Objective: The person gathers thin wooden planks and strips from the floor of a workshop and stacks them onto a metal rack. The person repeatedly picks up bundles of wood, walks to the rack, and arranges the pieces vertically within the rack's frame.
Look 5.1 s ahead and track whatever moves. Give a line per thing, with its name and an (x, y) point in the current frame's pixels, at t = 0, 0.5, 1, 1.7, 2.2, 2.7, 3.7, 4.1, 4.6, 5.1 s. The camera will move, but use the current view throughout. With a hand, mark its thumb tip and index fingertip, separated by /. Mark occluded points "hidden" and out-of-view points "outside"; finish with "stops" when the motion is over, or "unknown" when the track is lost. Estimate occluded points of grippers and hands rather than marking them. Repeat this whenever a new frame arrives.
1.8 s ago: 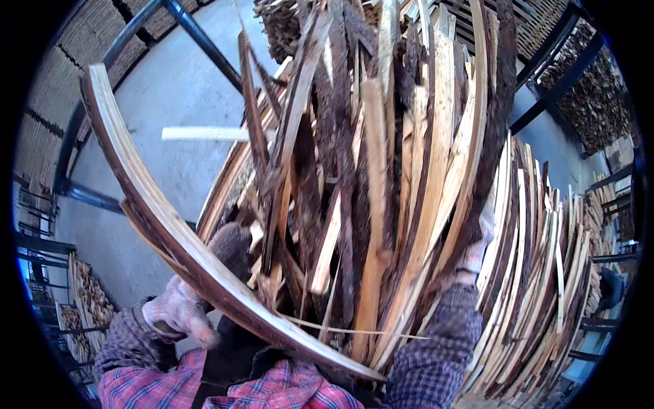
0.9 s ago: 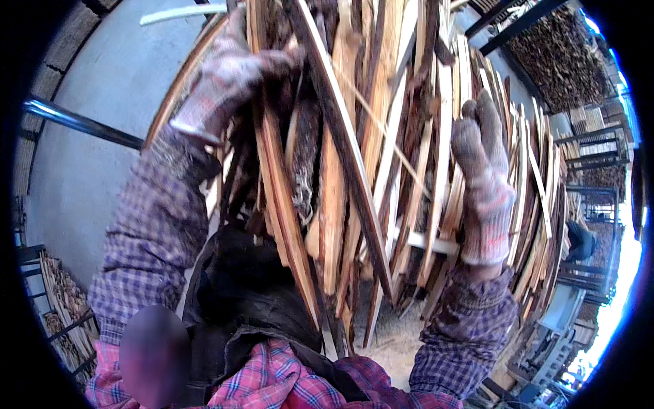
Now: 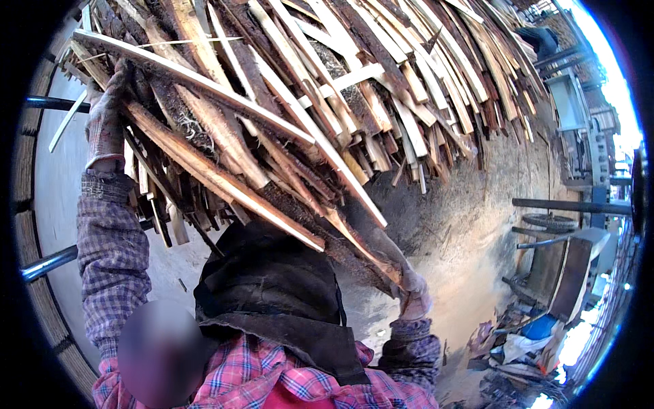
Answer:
large bundle of bark-edged wood strips: (220, 123) (224, 130) (206, 73) (183, 71) (183, 55) (192, 43) (199, 43) stops
left hand: (121, 70)/(113, 68) (111, 78)/(119, 63) (121, 18)/(132, 10) (121, 41)/(128, 36) (130, 30)/(137, 28) (130, 40)/(142, 42) (120, 94)/(130, 96) (99, 112)/(104, 94) (224, 300)/(244, 293) (265, 210)/(276, 193)
right hand: (400, 272)/(389, 253) (355, 291)/(352, 263) (292, 267)/(302, 224) (311, 281)/(306, 246) (276, 255)/(275, 232) (292, 274)/(300, 233) (406, 265)/(411, 242) (398, 253)/(399, 237) (312, 344)/(308, 348) (255, 362)/(249, 362)

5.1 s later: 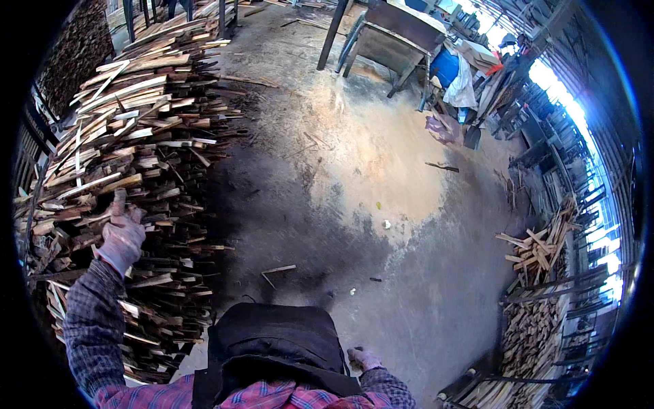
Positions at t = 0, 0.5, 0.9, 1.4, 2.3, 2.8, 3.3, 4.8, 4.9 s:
left hand: (138, 232)/(136, 222) (354, 287)/(346, 279) (333, 277)/(322, 270) (494, 202)/(490, 195) (521, 190)/(515, 185) (518, 193)/(512, 190) (526, 185)/(522, 186) (514, 194)/(509, 190) (515, 193)/(510, 190)
right hand: (348, 350)/(349, 357) (403, 361)/(400, 363) (403, 368)/(397, 371) (467, 313)/(461, 321) (523, 242)/(518, 251) (527, 226)/(523, 233) (540, 210)/(539, 215) (513, 194)/(512, 195) (513, 194)/(510, 194)

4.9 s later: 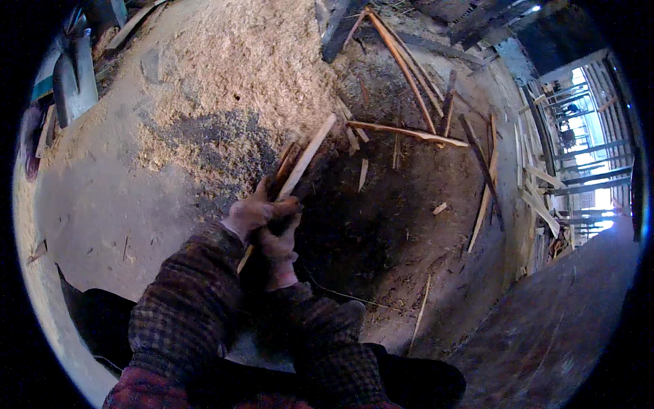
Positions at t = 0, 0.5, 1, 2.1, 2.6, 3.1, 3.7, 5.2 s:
small bundle of thin wood strips: (286, 194) (281, 195) (268, 177) (289, 177) (283, 180) (284, 181) (294, 173) (313, 181)
orange-brown wood strips: (407, 67) (407, 67) (407, 67) (407, 67) (389, 43) (389, 56) (393, 103) (325, 160)
left hand: (294, 206)/(279, 182) (290, 197)/(281, 183) (292, 177)/(282, 174) (307, 188)/(285, 176) (302, 193)/(280, 183) (300, 190)/(283, 179) (315, 182)/(297, 173) (314, 177)/(297, 163)
right hand: (279, 218)/(287, 203) (256, 222)/(289, 193) (379, 156)/(389, 155) (408, 102)/(431, 68) (402, 83)/(419, 64) (403, 109)/(420, 83) (412, 169)/(427, 145) (305, 210)/(318, 194)

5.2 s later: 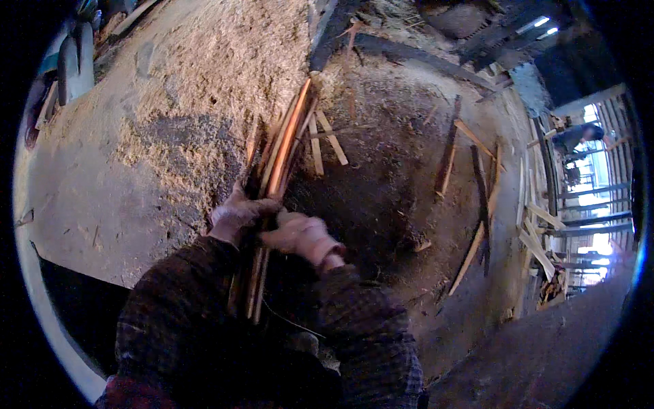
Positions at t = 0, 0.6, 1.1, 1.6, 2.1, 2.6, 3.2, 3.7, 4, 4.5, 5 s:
small bundle of thin wood strips: (268, 199) (269, 192) (272, 191) (263, 185) (278, 172) (280, 183) (260, 184) (255, 179) (250, 175) (214, 173) (259, 181)
orange-brown wood strips: (278, 179) (271, 174) (267, 167) hidden hidden hidden hidden hidden hidden hidden hidden
short pale wood slat: (353, 39) (341, 38) (375, 44) (439, 178) (434, 163) (375, 267) (425, 301) (408, 259) (512, 237) (482, 221) (462, 227)
thin dark bark strip: (449, 148) (449, 148) (449, 148) (449, 148) (447, 134) (405, 201) (411, 261) (431, 228) (506, 247) (490, 211) hidden
long dark bark-covered strip: (483, 204) (483, 204) (483, 204) (483, 204) (483, 204) (483, 204) (483, 204) (483, 204) (483, 204) (483, 204) (456, 228)
long tan wood plank: (480, 230) (480, 230) (480, 230) (480, 230) (480, 230) (480, 230) (480, 230) (480, 230) (480, 230) (480, 230) (432, 267)
left hand: (267, 195)/(254, 176) (260, 208)/(246, 190) (248, 207)/(236, 187) (263, 205)/(245, 173) (295, 200)/(269, 167) (288, 202)/(267, 183) (267, 193)/(246, 165) (259, 192)/(250, 168) (258, 195)/(242, 174) (218, 195)/(203, 174) (263, 197)/(255, 178)
right hand: (251, 232)/(274, 214) (360, 8)/(349, 18) (394, 75)/(386, 74) (435, 217)/(452, 211) (425, 180)/(436, 183) (366, 294)/(385, 278) (405, 312)/(414, 312) (394, 285)/(416, 271) (492, 249)/(503, 245) (463, 238)/(476, 240) (450, 251)/(449, 252)

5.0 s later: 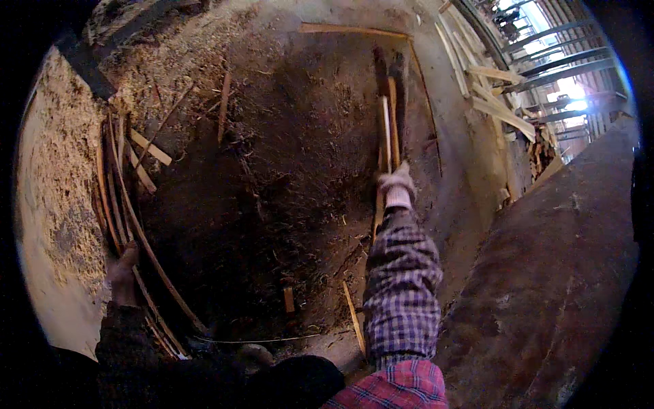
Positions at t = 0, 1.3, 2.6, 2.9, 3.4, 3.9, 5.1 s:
small bundle of thin wood strips: (123, 230) (150, 231) (143, 241) (156, 242) (167, 234) (147, 242) (148, 231)
short pale wood slat: (392, 128) (322, 89) (220, 112) (325, 172) (296, 135) (315, 62) (442, 210)
thin dark bark strip: hidden (245, 121) (254, 102) (314, 169) (351, 109) (311, 75) (430, 218)
long dark bark-covered strip: (384, 133) (193, 196) stops
long tan wood plank: (381, 189) (181, 244) stops
left hand: (130, 243)/(123, 228) (157, 246)/(133, 229) (153, 242)/(130, 225) (154, 242)/(135, 223) (153, 234)/(133, 219) (154, 247)/(132, 230) (143, 247)/(127, 224)
right hand: (389, 163)/(391, 163) (311, 134)/(328, 108) (218, 175)/(223, 165) (270, 202)/(265, 189) (213, 208)/(221, 187) (312, 116)/(333, 109) (396, 264)/(411, 256)

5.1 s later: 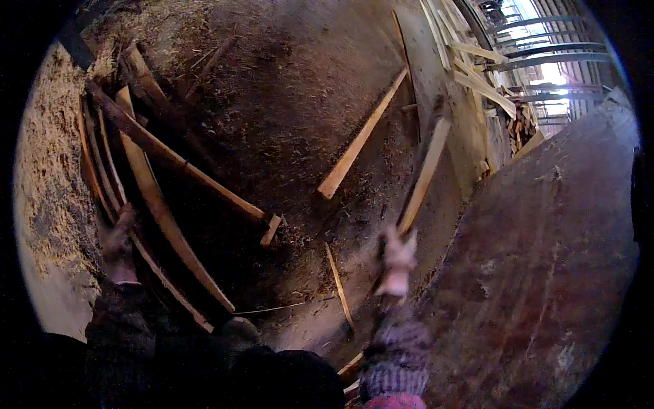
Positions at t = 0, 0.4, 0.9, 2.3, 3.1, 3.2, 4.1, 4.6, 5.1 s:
small bundle of thin wood strips: (123, 199) (117, 209) (134, 200) (127, 214) (139, 208) (143, 201) (136, 186) (140, 181) (111, 218)
short pale wood slat: (424, 176) (389, 159) (417, 176) (327, 114) (159, 174) (163, 168) hidden hidden hidden
thin dark bark strip: (412, 184) (410, 182) (408, 179) (358, 109) hidden hidden hidden hidden hidden
long dark bark-covered strip: (174, 158) (174, 158) (174, 158) (174, 158) (139, 174) (145, 173) hidden hidden hidden
tapered tan wood slat: (360, 138) (360, 138) (360, 138) (336, 128) (120, 139) (125, 118) hidden hidden hidden
left hand: (118, 216)/(101, 194) (119, 225)/(115, 210) (128, 208)/(124, 188) (115, 218)/(111, 200) (107, 221)/(124, 200) (113, 213)/(129, 200) (130, 239)/(145, 229) (157, 229)/(118, 202) (95, 235)/(91, 211)
right hand: (377, 230)/(393, 222) (375, 207)/(401, 193) (371, 221)/(394, 216) (318, 158)/(344, 159) (177, 238)/(190, 190) (175, 240)/(186, 192) (177, 240)/(179, 216) (173, 236)/(180, 211) (105, 259)/(123, 226)

